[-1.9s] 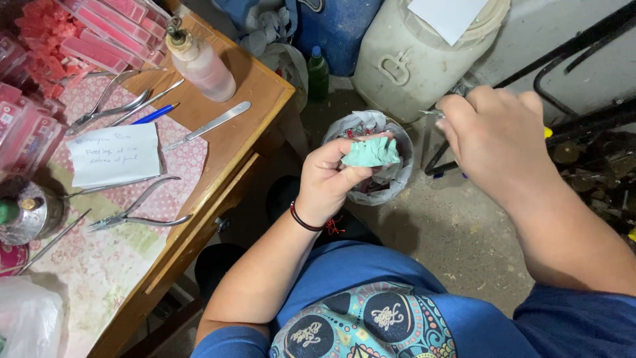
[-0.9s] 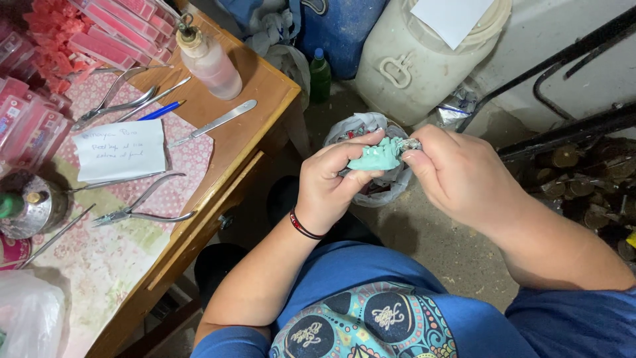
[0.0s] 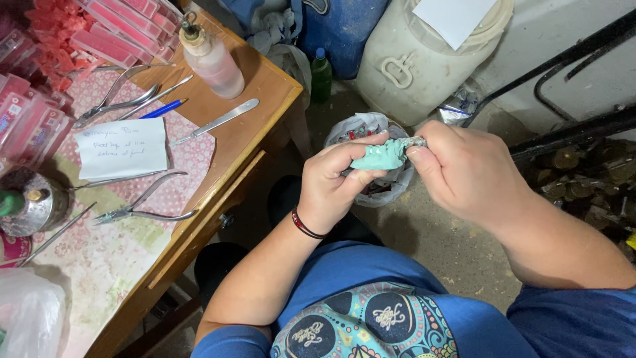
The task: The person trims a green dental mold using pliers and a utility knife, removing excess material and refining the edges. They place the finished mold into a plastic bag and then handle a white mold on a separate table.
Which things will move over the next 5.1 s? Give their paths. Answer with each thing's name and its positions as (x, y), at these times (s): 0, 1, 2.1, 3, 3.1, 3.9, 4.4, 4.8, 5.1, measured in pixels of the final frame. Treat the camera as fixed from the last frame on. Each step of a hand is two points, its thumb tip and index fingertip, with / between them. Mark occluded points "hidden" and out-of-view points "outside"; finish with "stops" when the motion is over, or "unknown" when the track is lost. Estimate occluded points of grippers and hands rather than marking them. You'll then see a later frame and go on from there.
green dental mold: (379, 156) (373, 151) (367, 159) (362, 145) (369, 154) (372, 168) (365, 164) (369, 168) (369, 171)
yellow utility knife: (415, 142) (408, 152) (404, 154) (427, 120) (435, 112) (419, 162) (414, 158) (406, 173) (406, 175)
left hand: (383, 171)/(378, 157) (378, 165)/(375, 154) (364, 174)/(364, 158) (361, 161)/(361, 151) (362, 166)/(365, 158) (363, 147)/(388, 147) (377, 173)/(376, 152) (366, 170)/(374, 153) (356, 179)/(374, 161)
right hand: (415, 150)/(432, 154) (411, 159)/(438, 163) (394, 170)/(427, 166) (413, 138)/(441, 119) (433, 126)/(441, 119) (398, 157)/(396, 152) (403, 159)/(399, 146) (406, 173)/(410, 165) (408, 178)/(421, 169)

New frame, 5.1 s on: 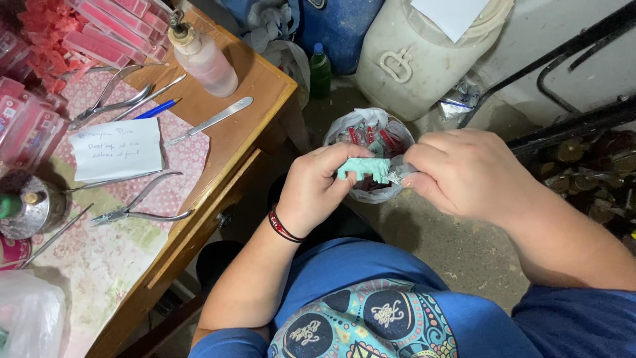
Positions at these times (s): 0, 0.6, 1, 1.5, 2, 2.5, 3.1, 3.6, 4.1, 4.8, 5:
green dental mold: (365, 168) (368, 168) (368, 164) (365, 162) (364, 165) (357, 161) (350, 154) (361, 163) (344, 150) (348, 149) (342, 143)
yellow utility knife: (401, 172) (408, 159) (425, 128) (409, 170) (397, 159) (376, 138) (374, 141) (392, 157) (369, 142) (372, 142) (366, 139)
left hand: (352, 176)/(369, 159) (369, 173)/(375, 157) (370, 170)/(372, 153) (370, 160)/(376, 134) (367, 161)/(375, 136) (362, 154)/(366, 131) (351, 146)/(348, 125) (363, 156)/(368, 132) (346, 142)/(345, 123) (347, 141)/(349, 131) (341, 137)/(343, 132)
right hand: (404, 175)/(417, 166) (414, 157)/(409, 153) (400, 136)/(400, 127) (404, 148)/(387, 158) (374, 186)/(382, 150) (366, 168)/(367, 152) (370, 145)/(378, 166) (371, 188)/(382, 143) (368, 145)/(368, 153) (357, 176)/(372, 133) (353, 167)/(370, 139)

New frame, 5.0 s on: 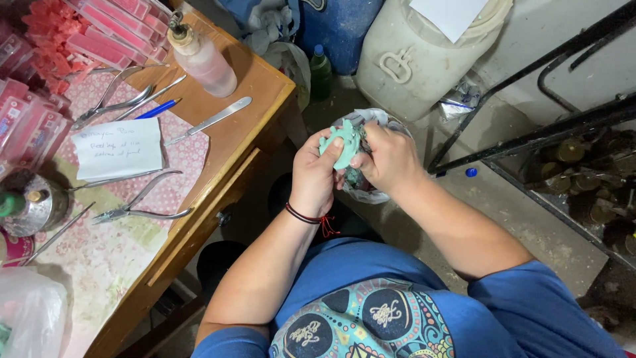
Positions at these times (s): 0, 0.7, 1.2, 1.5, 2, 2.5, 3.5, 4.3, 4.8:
green dental mold: (341, 143) (347, 143) (360, 153) (358, 167) (301, 206) (193, 285) (113, 336) outside outside
yellow utility knife: (364, 139) (401, 148) (425, 150) (424, 182) (369, 197) (267, 230) (181, 292) (185, 251) (235, 117)
large clear plastic bag: (31, 314) (31, 314) (31, 314) (31, 314) (31, 314) (31, 314) (31, 314) (31, 314) (11, 311)
left hand: (339, 138)/(341, 132) (353, 157)/(334, 114) (365, 181)/(344, 124) (362, 201)/(339, 136) (301, 246)/(275, 182) (179, 323)/(150, 290) outside/(86, 328) outside outside
right hand: (351, 166)/(368, 139) (400, 166)/(405, 155) (412, 155)/(413, 131) (398, 171)/(395, 155) (324, 197)/(333, 188) (221, 253)/(226, 247) (142, 324)/(151, 321) (171, 283)/(143, 267) (223, 142)/(195, 128)

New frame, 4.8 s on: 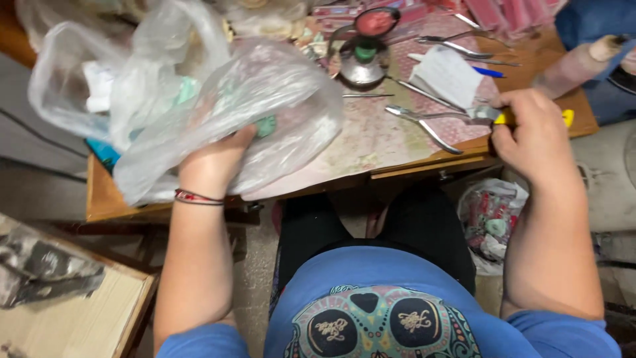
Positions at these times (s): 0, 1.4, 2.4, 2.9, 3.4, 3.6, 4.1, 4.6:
green dental mold: (261, 125) (227, 131) hidden hidden hidden hidden hidden hidden
handwritten paper note: (446, 78) (273, 140) (255, 93) hidden hidden hidden hidden hidden
large clear plastic bag: (243, 117) (268, 106) (257, 89) (259, 94) (31, 301) outside outside outside
crumpled plastic bag with green molds: (159, 75) (159, 75) (159, 75) (159, 75) (159, 75) (159, 75) (159, 75) (177, 96)
left hand: (251, 126)/(228, 87) (180, 135)/(194, 123) (160, 150)/(167, 120) (135, 153)/(89, 132) outside outside outside (202, 157)/(118, 93)
right hand: (504, 127)/(497, 103) (277, 176)/(260, 171) (307, 71)/(290, 55) (314, 75)/(297, 70) (325, 128)/(300, 118) (290, 177)/(254, 156) (273, 151)/(250, 144) (235, 49)/(233, 45)

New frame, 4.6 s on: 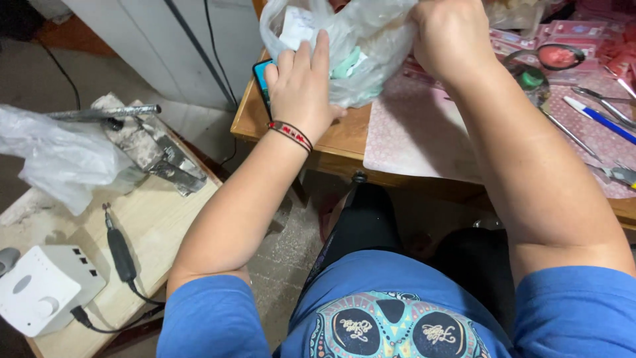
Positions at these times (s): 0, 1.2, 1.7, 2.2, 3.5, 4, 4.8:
yellow utility knife: (624, 178) (624, 178) (624, 178) outside hidden hidden hidden
crumpled plastic bag with green molds: (368, 52) (152, 204) (115, 186) (261, 229) (261, 229) (261, 229) hidden
steel pliers: (556, 162) (556, 162) (556, 162) (556, 162) (556, 163) (635, 227) outside
left hand: (343, 114)/(322, 34) (148, 191)/(136, 180) (130, 208)/(98, 215) (506, 271)/(521, 229) (542, 233)/(552, 218) (562, 219)/(549, 189) outside
right hand: (422, 33)/(423, 28) (440, 178)/(430, 152) (556, 223)/(545, 208) outside (579, 171)/(573, 160) outside outside

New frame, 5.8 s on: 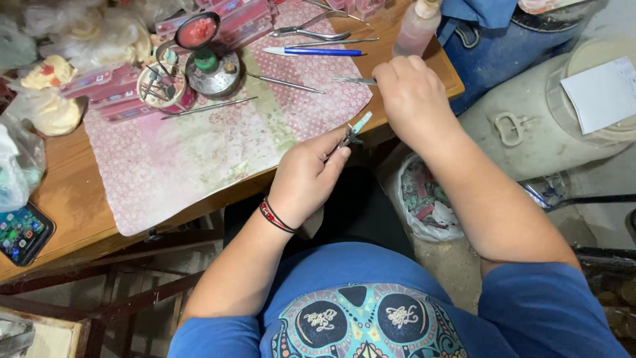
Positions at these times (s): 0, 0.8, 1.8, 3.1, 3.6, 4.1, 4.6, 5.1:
steel pliers: (350, 135) (466, 150) (483, 156) (486, 153) (477, 162) (477, 159) (482, 155) (486, 150)
flat steel scalpel: (360, 81) (483, 160) hidden (513, 197) (531, 174) (512, 175) (521, 173) (526, 168)
left hand: (345, 150)/(352, 134) (457, 165)/(461, 148) (477, 168)/(474, 159) (484, 171)/(492, 168) (476, 172)/(473, 169) (470, 169)/(472, 162) (474, 165)/(473, 164) (477, 164)/(480, 157)
right hand: (391, 91)/(383, 80) (490, 184)/(487, 165) (524, 187)/(520, 169) (502, 199)/(493, 192) (523, 184)/(528, 190) (520, 183)/(525, 190) (518, 186)/(524, 189) (525, 180)/(532, 181)

